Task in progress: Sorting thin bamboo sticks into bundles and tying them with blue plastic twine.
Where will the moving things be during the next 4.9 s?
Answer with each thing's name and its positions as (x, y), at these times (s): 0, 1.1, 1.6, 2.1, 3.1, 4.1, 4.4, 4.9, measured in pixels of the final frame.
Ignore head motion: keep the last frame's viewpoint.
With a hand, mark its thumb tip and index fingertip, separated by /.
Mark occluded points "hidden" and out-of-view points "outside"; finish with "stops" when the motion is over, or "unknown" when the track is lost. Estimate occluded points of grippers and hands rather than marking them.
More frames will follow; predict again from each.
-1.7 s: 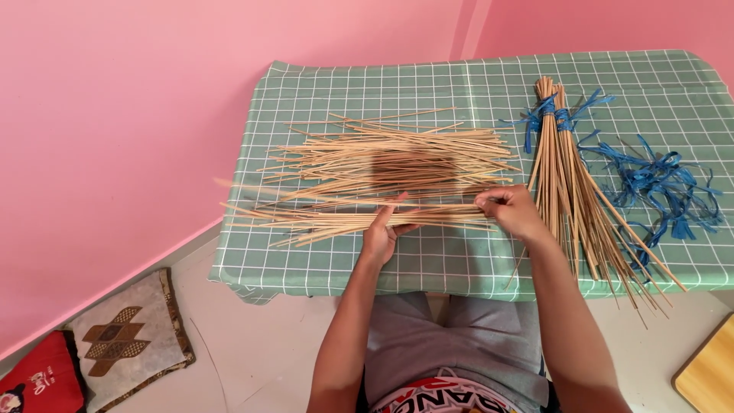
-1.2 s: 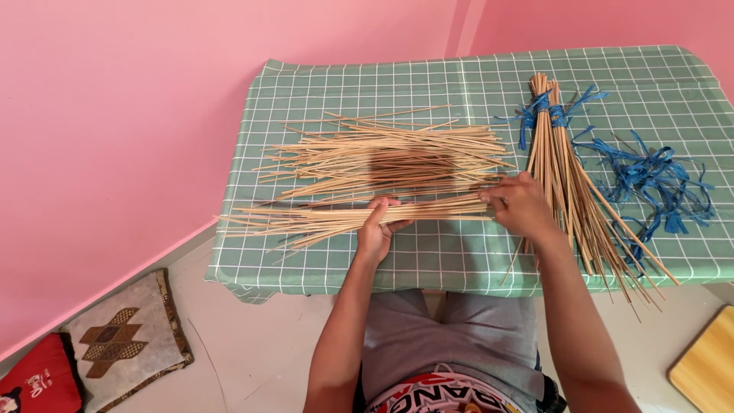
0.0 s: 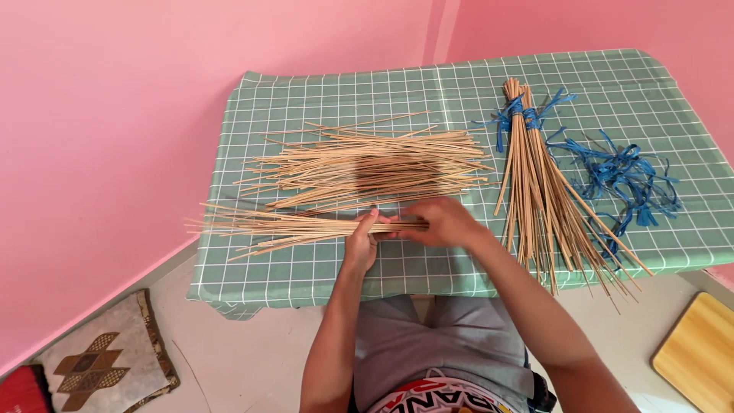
untied bundle of thin bamboo sticks: (327, 228) (345, 226) stops
left hand: (373, 209)/(387, 221) (375, 207)/(388, 212) (375, 208)/(385, 209) (371, 207)/(381, 210) (374, 207)/(385, 210) (373, 208)/(384, 209) (375, 208)/(385, 203) (371, 206)/(380, 203)
right hand: (403, 236)/(405, 218) (460, 177)/(454, 182) (420, 206)/(421, 200) (476, 227)/(502, 189) (451, 146)/(451, 141) (457, 142)/(456, 142) (453, 186)/(445, 190) (439, 204)/(431, 204)

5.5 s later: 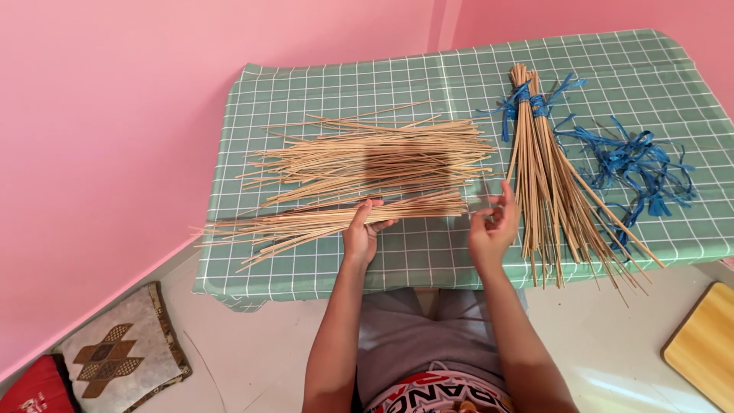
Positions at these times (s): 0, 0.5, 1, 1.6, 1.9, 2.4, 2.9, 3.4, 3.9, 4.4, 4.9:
right hand: (480, 217)/(510, 181) (480, 218)/(513, 184) (479, 217)/(502, 185) (438, 148)/(434, 138) (447, 153)/(445, 144) (450, 159)/(448, 152) (456, 151)/(453, 151) (458, 164)/(454, 165) (427, 201)/(428, 193) (473, 221)/(500, 190) (471, 227)/(511, 193)

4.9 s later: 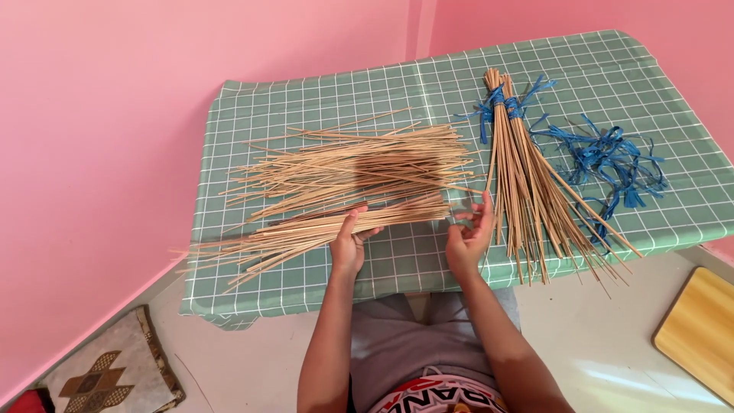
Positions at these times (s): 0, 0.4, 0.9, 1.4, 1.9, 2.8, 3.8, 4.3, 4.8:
right hand: (454, 228)/(489, 193) (450, 228)/(473, 191) (467, 177)/(460, 165) (460, 185)/(458, 184) (438, 210)/(431, 207) (461, 220)/(490, 189) (462, 210)/(473, 185) (420, 161)/(414, 156) (440, 153)/(437, 155)

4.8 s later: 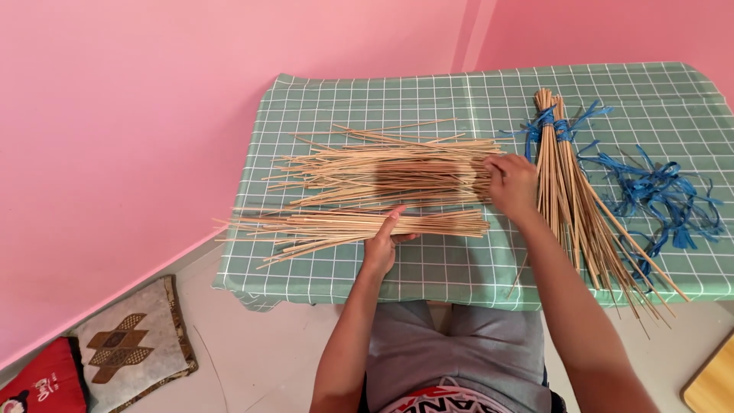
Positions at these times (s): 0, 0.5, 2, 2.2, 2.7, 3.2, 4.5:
right hand: (486, 164)/(482, 165) (451, 211)/(445, 212) (502, 232)/(533, 199) (497, 234)/(530, 202) (487, 237)/(509, 204) (509, 192)/(503, 177) (465, 208)/(465, 214)

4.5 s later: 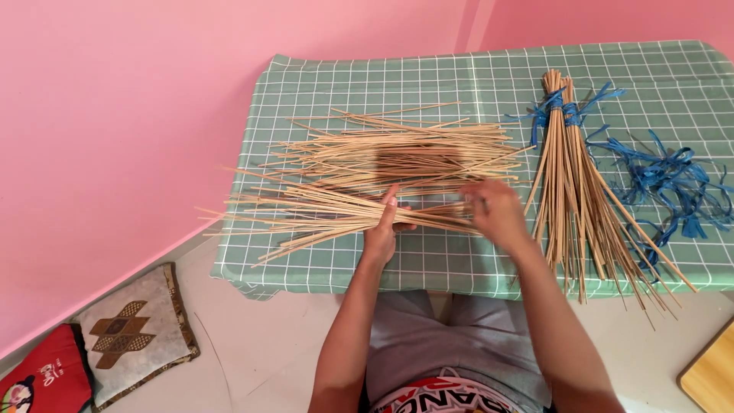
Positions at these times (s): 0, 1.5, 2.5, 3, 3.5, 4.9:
untied bundle of thin bamboo sticks: (361, 213) (360, 214) (362, 221) (359, 222) (354, 228) (374, 221)
tangled clump of blue plastic twine: (684, 204) (684, 204) (684, 204) (684, 204) (671, 206) (459, 160)
left hand: (393, 198)/(394, 184) (385, 197)/(392, 205) (385, 199)/(397, 214) (383, 203)/(395, 218) (376, 209)/(387, 220) (432, 214)/(442, 233)
right hand: (466, 196)/(467, 201) (480, 216)/(502, 194) (479, 217)/(498, 198) (628, 199)/(623, 186) (653, 199)/(657, 193) (468, 174)/(459, 167)

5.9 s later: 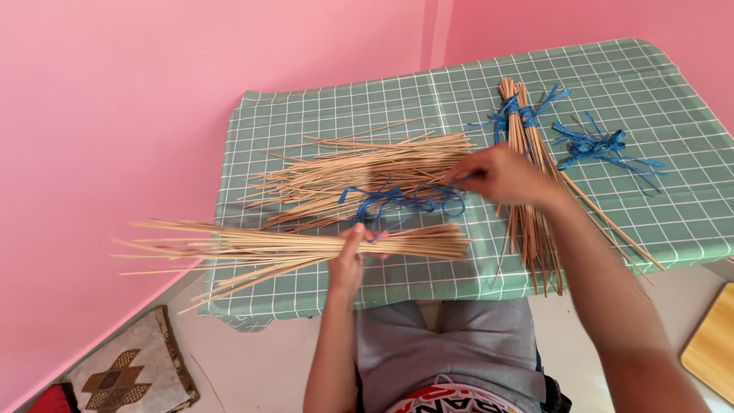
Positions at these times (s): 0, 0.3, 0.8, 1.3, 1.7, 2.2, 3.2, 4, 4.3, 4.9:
untied bundle of thin bamboo sticks: (312, 247) (277, 256) (296, 260) (295, 259) (268, 263) (304, 244) (305, 237) (286, 245) (305, 236) (340, 223)
tangled clump of blue plastic twine: (390, 200) (383, 201) (372, 204) (579, 42) outside (656, 170) stops
single strand of blue plastic twine: (442, 206) (451, 209) (465, 213) (462, 187) (453, 202) (477, 194) (474, 182) (460, 244) (446, 245) (463, 198)
left hand: (355, 225)/(370, 242) (311, 236)/(320, 242) (341, 243)/(356, 261) (341, 245)/(350, 253) (306, 245)/(314, 251) (348, 221)/(357, 231) (347, 216)/(363, 216) (310, 217)/(333, 221) (323, 209)/(346, 213) (364, 206)/(382, 218)
right hand: (458, 188)/(447, 182) (519, 156)/(503, 155) (402, 215)/(407, 207) (628, 54)/(627, 62) outside (511, 177)/(512, 179) (559, 129)/(552, 127) (436, 204)/(440, 201) (417, 224)/(419, 221) (454, 170)/(452, 163)

